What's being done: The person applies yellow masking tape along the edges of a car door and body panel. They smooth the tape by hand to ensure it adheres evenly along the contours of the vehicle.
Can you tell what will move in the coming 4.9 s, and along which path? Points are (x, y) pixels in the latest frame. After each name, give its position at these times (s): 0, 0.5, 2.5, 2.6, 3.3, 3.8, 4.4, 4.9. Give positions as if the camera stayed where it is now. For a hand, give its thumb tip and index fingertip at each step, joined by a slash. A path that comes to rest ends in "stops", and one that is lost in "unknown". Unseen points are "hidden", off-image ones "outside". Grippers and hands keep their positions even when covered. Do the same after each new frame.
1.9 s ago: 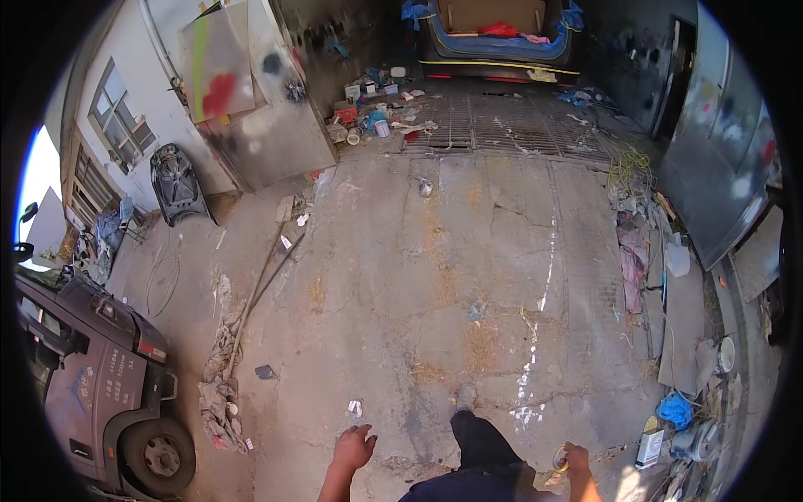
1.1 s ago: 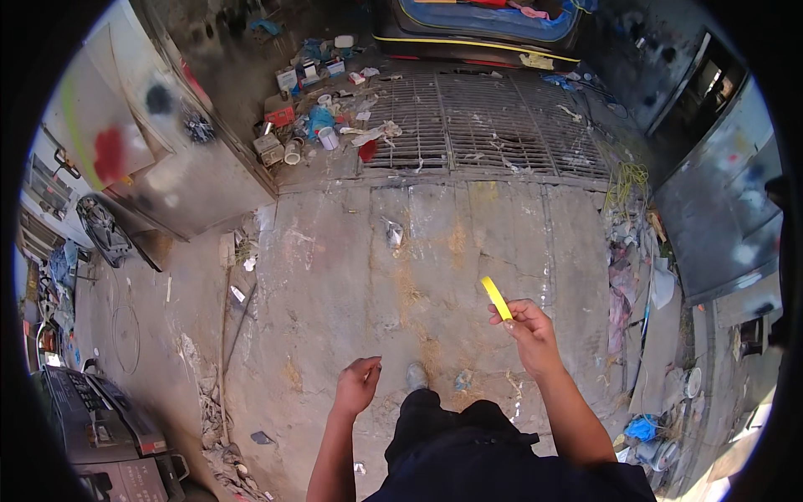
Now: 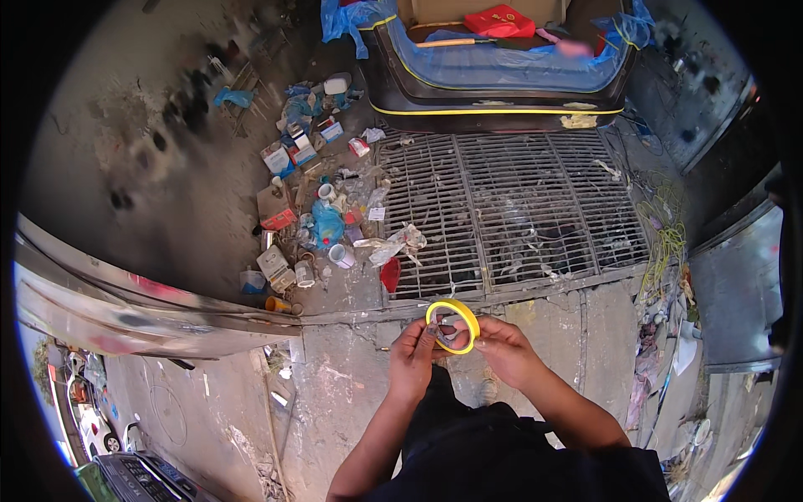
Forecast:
yellow masking tape roll: (452, 326) (445, 242) (406, 179) (404, 175) (413, 80) (412, 15) outside outside
blue plastic masking sheet: (351, 19) (351, 19) (351, 19) (351, 19) (351, 19) outside outside outside
left hand: (429, 326)/(440, 319) (431, 236)/(438, 212) (398, 196)/(392, 189) (396, 186)/(390, 178) (386, 89)/(379, 86) (347, 3)/(345, 1) outside outside
right hand: (475, 335)/(456, 318) (440, 272)/(436, 253) (408, 198)/(403, 185) (405, 190)/(401, 179) (406, 81)/(407, 82) (414, 13)/(412, 16) outside outside

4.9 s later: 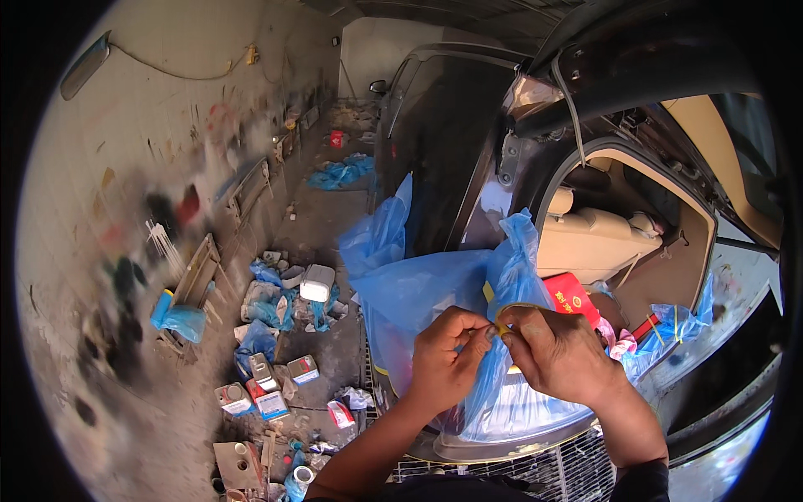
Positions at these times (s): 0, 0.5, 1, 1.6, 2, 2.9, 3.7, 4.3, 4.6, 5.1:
yellow masking tape roll: (518, 316) (474, 202) (484, 168) (473, 165) (514, 137) (559, 176) (524, 335) (541, 332) (511, 309) (505, 308)
blue plastic masking sheet: (433, 295) (433, 295) (437, 307) (458, 298) (467, 299) (466, 293) (466, 293) (456, 299) (441, 318) (410, 324)
left hand: (491, 332)/(485, 326) (408, 279)/(407, 281) (436, 266)/(448, 232) (448, 273)/(460, 235) (456, 256)/(460, 219) (456, 211)/(446, 174) (492, 331)/(494, 320) (467, 302)/(464, 302) (475, 312)/(466, 304) (485, 310)/(473, 305)
right hand: (506, 338)/(512, 315) (474, 208)/(481, 193) (487, 158)/(483, 156) (474, 158)/(470, 152) (465, 158)/(460, 151) (565, 174)/(582, 173) (511, 343)/(533, 333) (533, 328)/(546, 326) (503, 309)/(512, 306) (499, 306)/(507, 306)

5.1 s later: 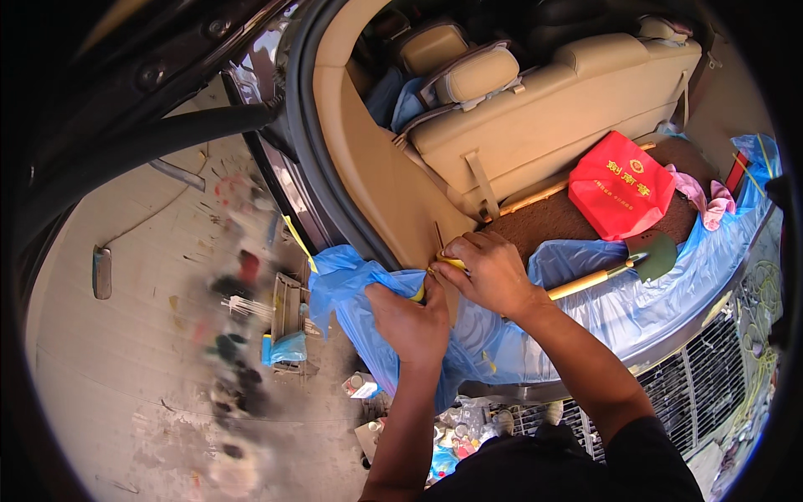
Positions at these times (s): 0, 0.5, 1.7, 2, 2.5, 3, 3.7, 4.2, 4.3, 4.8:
yellow masking tape roll: (453, 264) (570, 294) (521, 468) (529, 453) (530, 408) (534, 408) (532, 396) (521, 388) (519, 394) (519, 396)
blue plastic masking sheet: (383, 307) (380, 301) (402, 317) (402, 317) hidden hidden hidden hidden hidden hidden
left hand: (426, 277)/(394, 285) (426, 262)/(389, 274) (510, 469)/(508, 460) (519, 453)/(518, 449) (517, 407)/(518, 405) (523, 403)/(524, 400) (522, 394)/(521, 391) (508, 382)/(508, 380) (504, 378)/(503, 377) (502, 366)/(500, 366)
right hand: (440, 266)/(457, 258) (571, 289)/(579, 296) (515, 480)/(516, 469) (526, 461)/(527, 452) (527, 413)/(530, 410) (530, 413)/(535, 410) (529, 400)/(536, 398) (517, 396)/(525, 393) stops

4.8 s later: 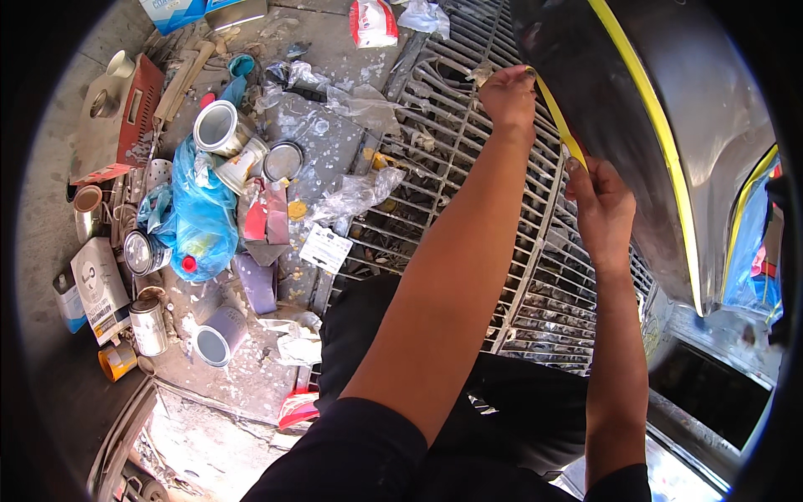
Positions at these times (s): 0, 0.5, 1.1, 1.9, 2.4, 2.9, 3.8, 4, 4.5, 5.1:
yellow masking tape roll: (576, 156) (575, 153) (587, 177) (582, 202) (584, 198) (581, 199) (590, 217) (593, 220) (589, 220) (575, 236)
left hand: (528, 74)/(525, 70) (523, 69)/(515, 60) (535, 86)/(532, 62) (547, 105)/(529, 68) (560, 123)/(535, 74) (587, 171)/(550, 98) (596, 186)/(564, 112) (601, 195)/(567, 122) (600, 198)/(565, 130) (600, 198)/(563, 130)
right hand: (572, 163)/(574, 168) (572, 161)/(573, 167) (578, 166)/(585, 174) (585, 180)/(583, 194) (588, 180)/(591, 189) (591, 177)/(582, 200) (599, 199)/(591, 224) (601, 200)/(590, 224) (604, 207)/(586, 219) (599, 221)/(586, 221)

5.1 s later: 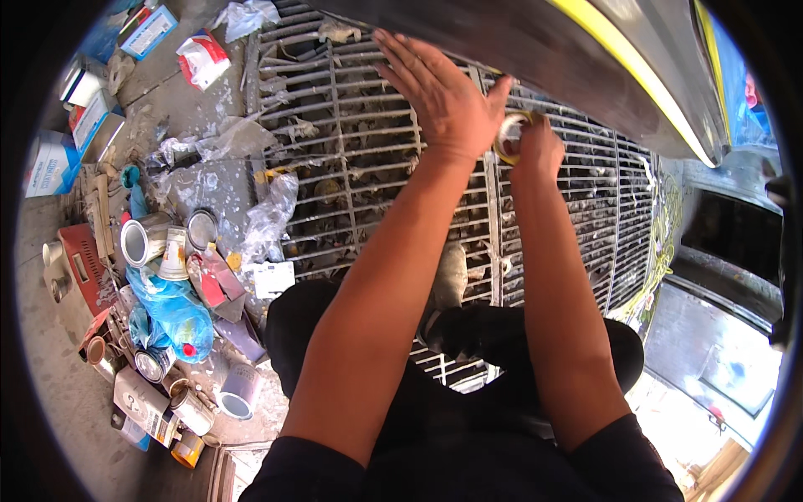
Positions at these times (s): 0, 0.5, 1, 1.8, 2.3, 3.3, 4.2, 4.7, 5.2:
yellow masking tape roll: (513, 137) (480, 191) (476, 205) (455, 104) (442, 103) (508, 98) (505, 92) (504, 92) (513, 101)
left hand: (510, 81)/(398, 36) (514, 87)/(409, 38) (514, 83)/(415, 40) (437, 105)/(445, 88) (370, 68)/(368, 69) (324, 15)/(324, 9) (347, 23)/(316, 9) (453, 57)/(337, 11) (473, 68)/(348, 21)
right hand: (534, 107)/(519, 114) (489, 162)/(483, 180) (474, 175)/(467, 194) (449, 122)/(453, 120) (426, 103)/(451, 109) (486, 83)/(511, 114) (487, 73)/(509, 105) (485, 72)/(508, 101) (492, 86)/(516, 114)

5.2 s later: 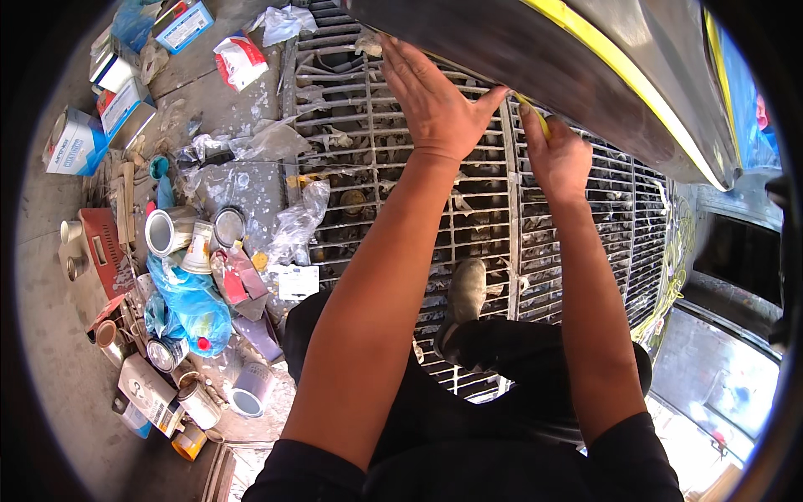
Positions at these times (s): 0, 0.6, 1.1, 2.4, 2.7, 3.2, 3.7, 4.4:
yellow masking tape roll: (540, 125) (550, 128) (542, 144) (597, 237) (597, 239) (590, 236) stops
left hand: (505, 92)/(394, 40) (525, 104)/(419, 49) (539, 109)/(440, 56) (381, 33)/(376, 23) (378, 30)/(372, 20) (370, 33)/(365, 22) (362, 29)/(360, 27) (366, 22)/(363, 24)
right hand: (521, 110)/(542, 138) (534, 110)/(549, 139) (551, 119)/(541, 143) (598, 218)/(600, 241) (595, 220)/(598, 244) (588, 221)/(592, 243) (587, 216)/(595, 240) (589, 213)/(596, 236)

